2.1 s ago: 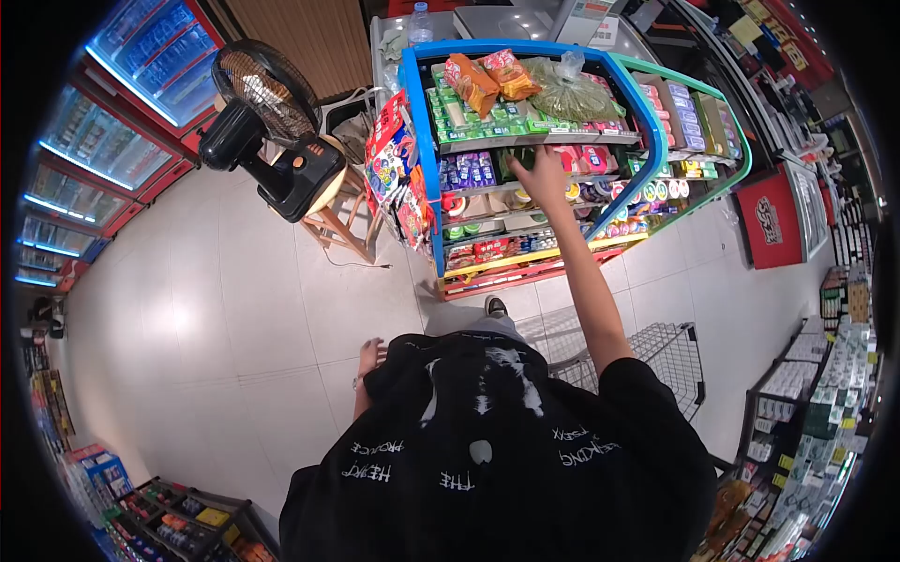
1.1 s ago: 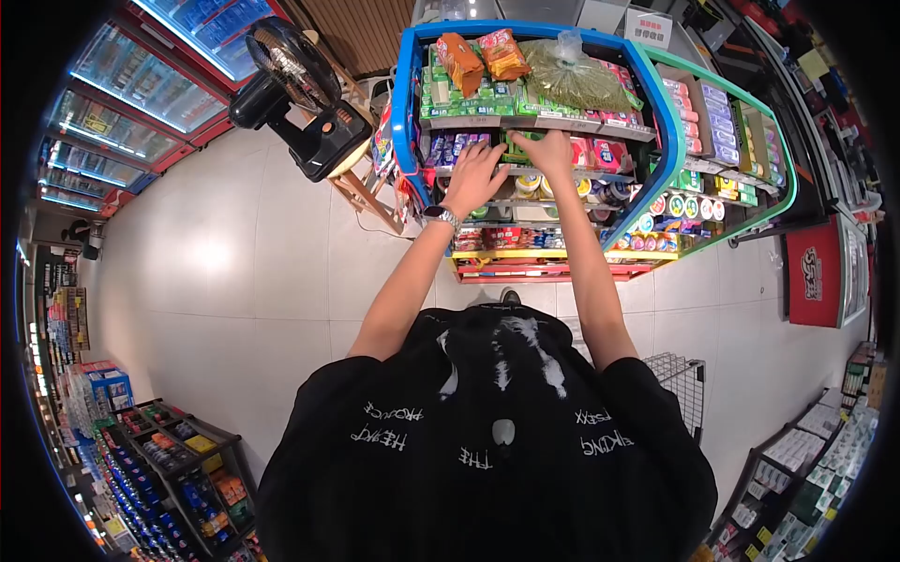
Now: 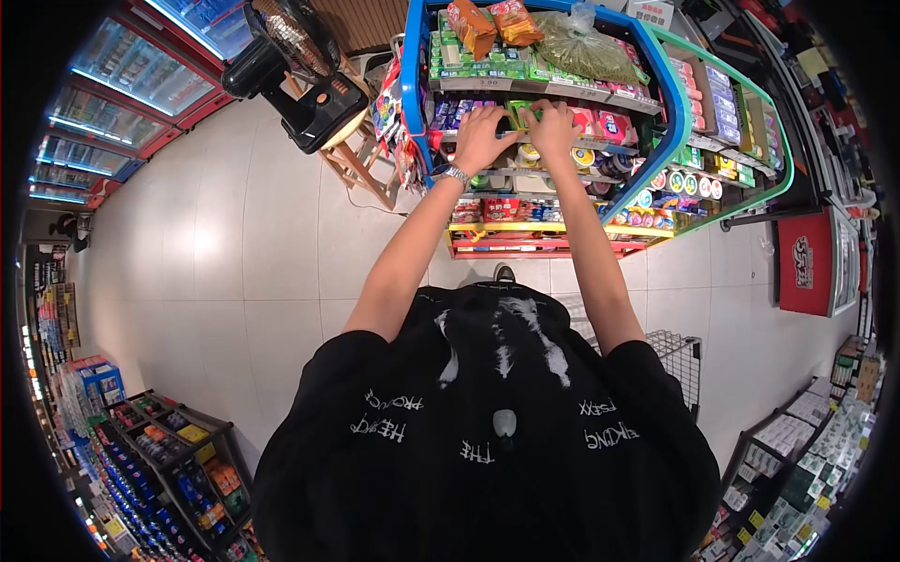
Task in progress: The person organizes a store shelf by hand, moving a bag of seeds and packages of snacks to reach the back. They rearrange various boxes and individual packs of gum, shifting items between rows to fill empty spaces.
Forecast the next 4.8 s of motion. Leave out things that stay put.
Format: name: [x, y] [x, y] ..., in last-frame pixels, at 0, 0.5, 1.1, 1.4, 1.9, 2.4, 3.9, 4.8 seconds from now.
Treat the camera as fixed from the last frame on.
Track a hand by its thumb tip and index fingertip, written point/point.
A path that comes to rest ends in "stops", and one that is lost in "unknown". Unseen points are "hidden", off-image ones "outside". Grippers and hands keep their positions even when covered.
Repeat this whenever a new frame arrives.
left hand: [519, 136]/[507, 114] [496, 145]/[474, 121] [483, 217]/[473, 189] [463, 222]/[449, 197] [440, 230]/[425, 214] [414, 238]/[397, 219] [503, 244]/[500, 222] [537, 107]/[531, 86]
right hand: [517, 111]/[536, 109] [500, 112]/[503, 102] [432, 117]/[446, 104] [454, 106]/[470, 93] [437, 114]/[453, 91] [443, 99]/[447, 81] [479, 114]/[484, 93] [573, 140]/[578, 130]

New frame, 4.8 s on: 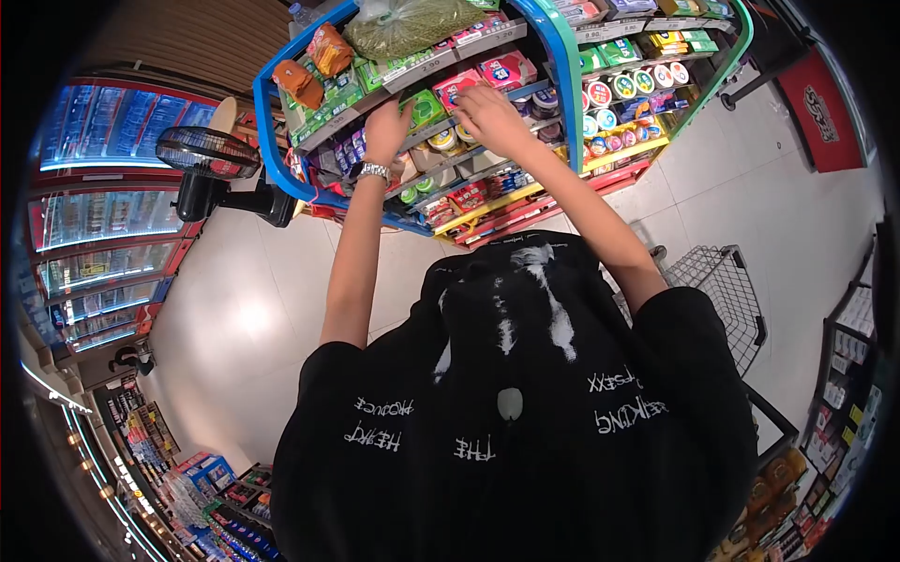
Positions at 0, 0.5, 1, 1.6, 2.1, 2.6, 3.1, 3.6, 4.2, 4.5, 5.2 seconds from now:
clear bag of green seeds: [412, 24] [412, 24] [412, 24] [412, 24] [412, 24] [412, 24] [412, 24] [412, 24] [400, 6] outside outside
left hand: [415, 100]/[402, 84] [436, 126]/[422, 104] [417, 125]/[421, 109] [481, 104]/[469, 84] [477, 110]/[470, 93] [463, 180]/[459, 173] [395, 205]/[401, 191] outside/[291, 557] [316, 530]/[270, 556] outside/[335, 549] [469, 255]/[472, 215]
right hand: [457, 114]/[459, 101] [468, 120]/[462, 103] [476, 105]/[465, 85] [510, 99]/[502, 79] [483, 67]/[477, 56] [455, 87]/[458, 78] [526, 210]/[539, 215] [404, 37]/[415, 16] outside outside outside

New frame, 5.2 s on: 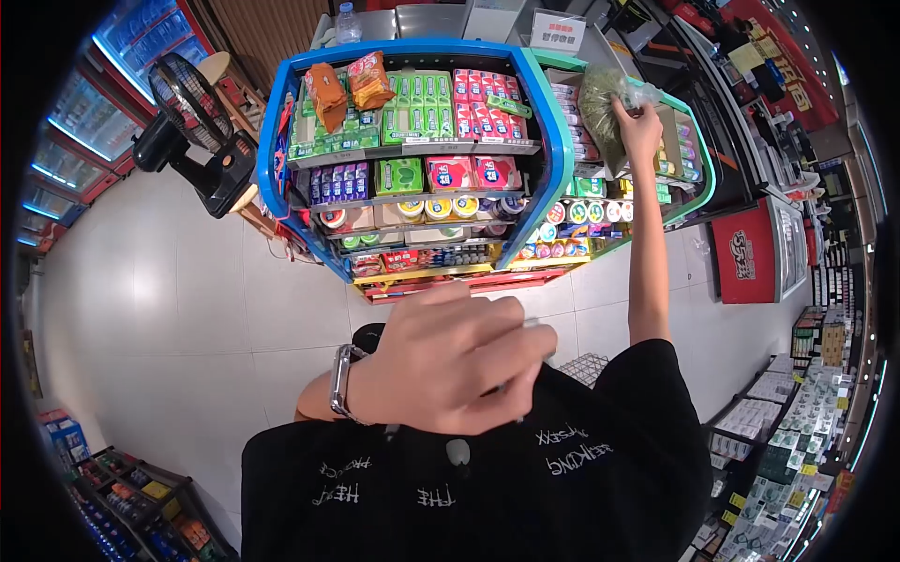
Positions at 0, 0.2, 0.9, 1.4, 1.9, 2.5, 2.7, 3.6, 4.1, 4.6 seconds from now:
slim green gum pack: [509, 107] [509, 107] [498, 92] [406, 82] [400, 98] [403, 115] [400, 115] [401, 116] [412, 108] [405, 114]
slim green gum pack: hidden hidden hidden hidden [383, 118] [361, 183] [345, 230] [346, 254] [332, 260] [321, 271]
left hand: [514, 364]/[548, 351] [495, 332]/[505, 314] [451, 270]/[449, 252] [400, 172]/[399, 152] [402, 144]/[400, 125] [341, 200]/[345, 180] [335, 243]/[334, 227] [338, 267]/[337, 252] [325, 274]/[323, 259] [312, 283]/[311, 270]
right hand: [610, 97]/[632, 110] [612, 103]/[635, 111] [503, 108]/[501, 90] [395, 93]/[403, 77] [393, 108]/[407, 98] [398, 110]/[410, 110] [399, 116]/[409, 107] [396, 141]/[412, 107] [429, 105]/[422, 99] [418, 105]/[406, 92]

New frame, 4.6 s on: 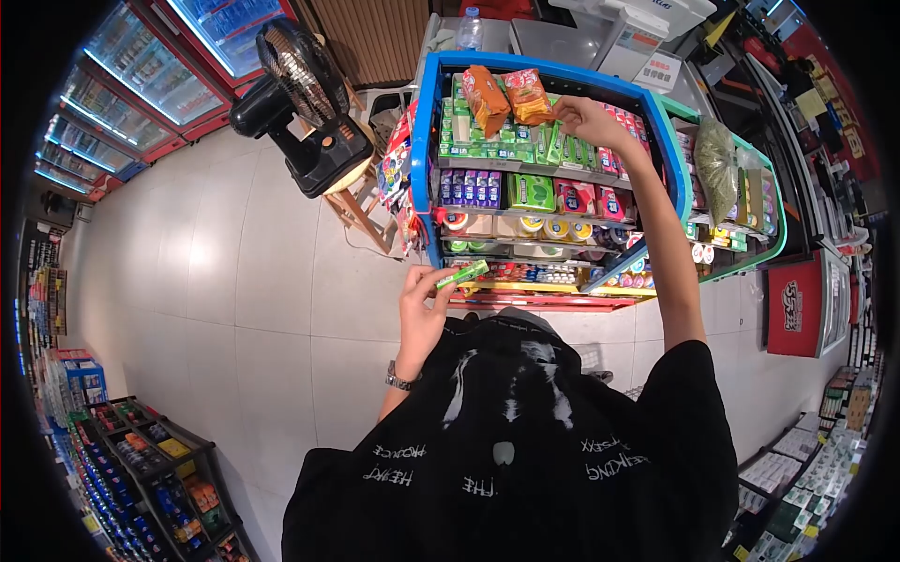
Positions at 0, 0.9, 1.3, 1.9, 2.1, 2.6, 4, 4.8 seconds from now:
slim green gum pack: [463, 274] [488, 267] [514, 257] [528, 195] [547, 180] [594, 149] stops
left hand: [451, 284]/[453, 271] [478, 277]/[480, 263] [504, 267]/[505, 252] [524, 218]/[515, 200] [543, 201]/[532, 185] [572, 196]/[567, 185] [552, 250]/[557, 246] [540, 251]/[543, 248]
right hand: [563, 129]/[551, 114] [556, 118]/[548, 103] [554, 146]/[554, 109] [572, 137]/[572, 118] [567, 166]/[560, 145] [597, 143]/[597, 122] [586, 136]/[580, 108] [583, 127]/[582, 114]

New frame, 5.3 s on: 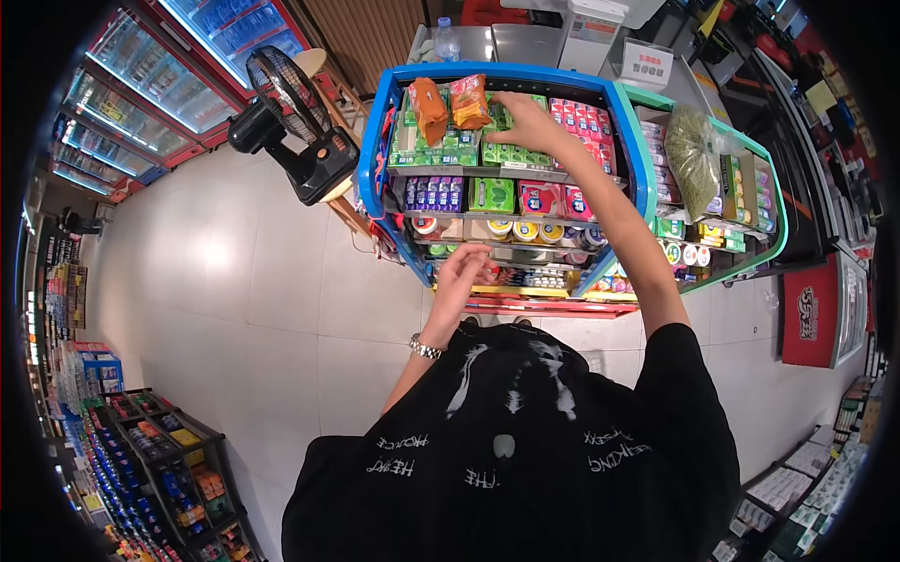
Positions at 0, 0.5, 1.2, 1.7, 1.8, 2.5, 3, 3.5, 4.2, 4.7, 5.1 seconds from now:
orange snack packet: [427, 111] [427, 111] [427, 111] [427, 107] [427, 101] [544, 90] [568, 118] stops
orange and red snack packet: [470, 103] [470, 103] [470, 103] [467, 101] [466, 99] [595, 104] [602, 123] stops
open carton of green gum: [436, 139] [436, 139] [436, 139] [436, 139] [436, 139] [436, 139] [436, 139] [436, 139] [439, 125] stops
left hand: [480, 253]/[489, 252] [476, 258]/[485, 256] [483, 261]/[491, 257] [432, 112]/[400, 102] [453, 116]/[409, 98] [558, 110]/[532, 78] [547, 121]/[533, 96] [533, 130]/[537, 96] [407, 116]/[410, 103] [427, 116]/[419, 105] [484, 135]/[439, 99]
right hand: [486, 138]/[491, 99] [523, 128]/[532, 107] [521, 126]/[528, 106] [457, 100]/[497, 81] [451, 109]/[489, 84] [585, 109]/[610, 112] [599, 121]/[612, 117] [574, 148]/[585, 132] [573, 148]/[579, 135] stops

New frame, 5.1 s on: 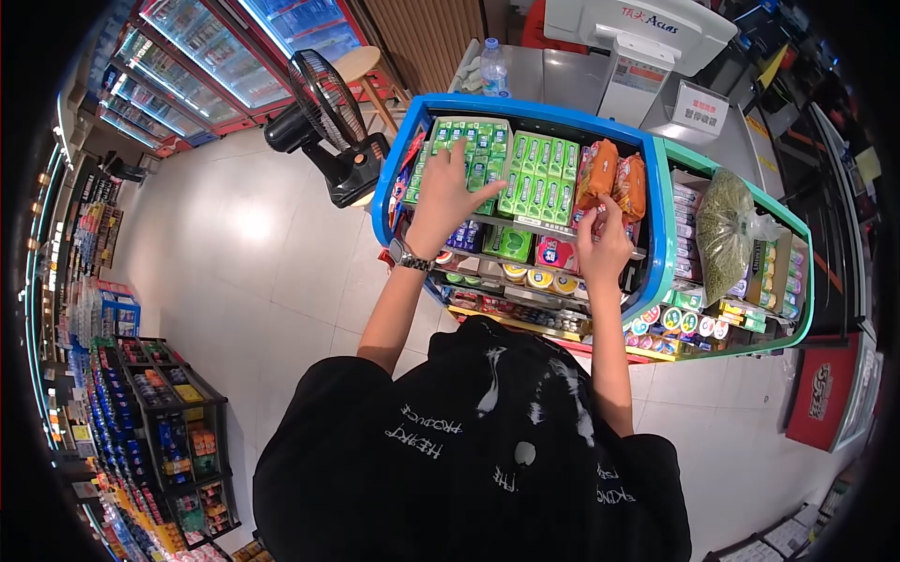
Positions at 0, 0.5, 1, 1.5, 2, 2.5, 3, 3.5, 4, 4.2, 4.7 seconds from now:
orange snack packet: [598, 173] [598, 173] [598, 173] [598, 173] [598, 173] [592, 163] [585, 168] [571, 155] [426, 135] [418, 144] [420, 152]
orange and red snack packet: [630, 187] [630, 187] [630, 187] [630, 187] [630, 187] [628, 168] [615, 165] [599, 154] [459, 127] [452, 131] [453, 138]
open carton of green gum: [463, 163] [459, 163] [450, 164] [450, 160] [446, 162] [444, 169] stops
left hand: [502, 184]/[461, 139] [498, 192]/[458, 138] [484, 178]/[432, 128] [484, 185]/[441, 138] [484, 194]/[436, 152] [487, 321]/[486, 309] [458, 330]/[457, 320] [447, 333]/[449, 326] [452, 346]/[454, 334] [452, 344]/[453, 331] [487, 338]/[489, 329]
right hand: [591, 210]/[601, 195] [591, 210]/[601, 195] [590, 212]/[599, 194] [590, 211]/[601, 195] [616, 209]/[639, 192] [574, 184]/[606, 154] [574, 187]/[604, 156] [554, 177]/[598, 161] [412, 164]/[453, 126] [397, 173]/[440, 133] [585, 198]/[621, 179]

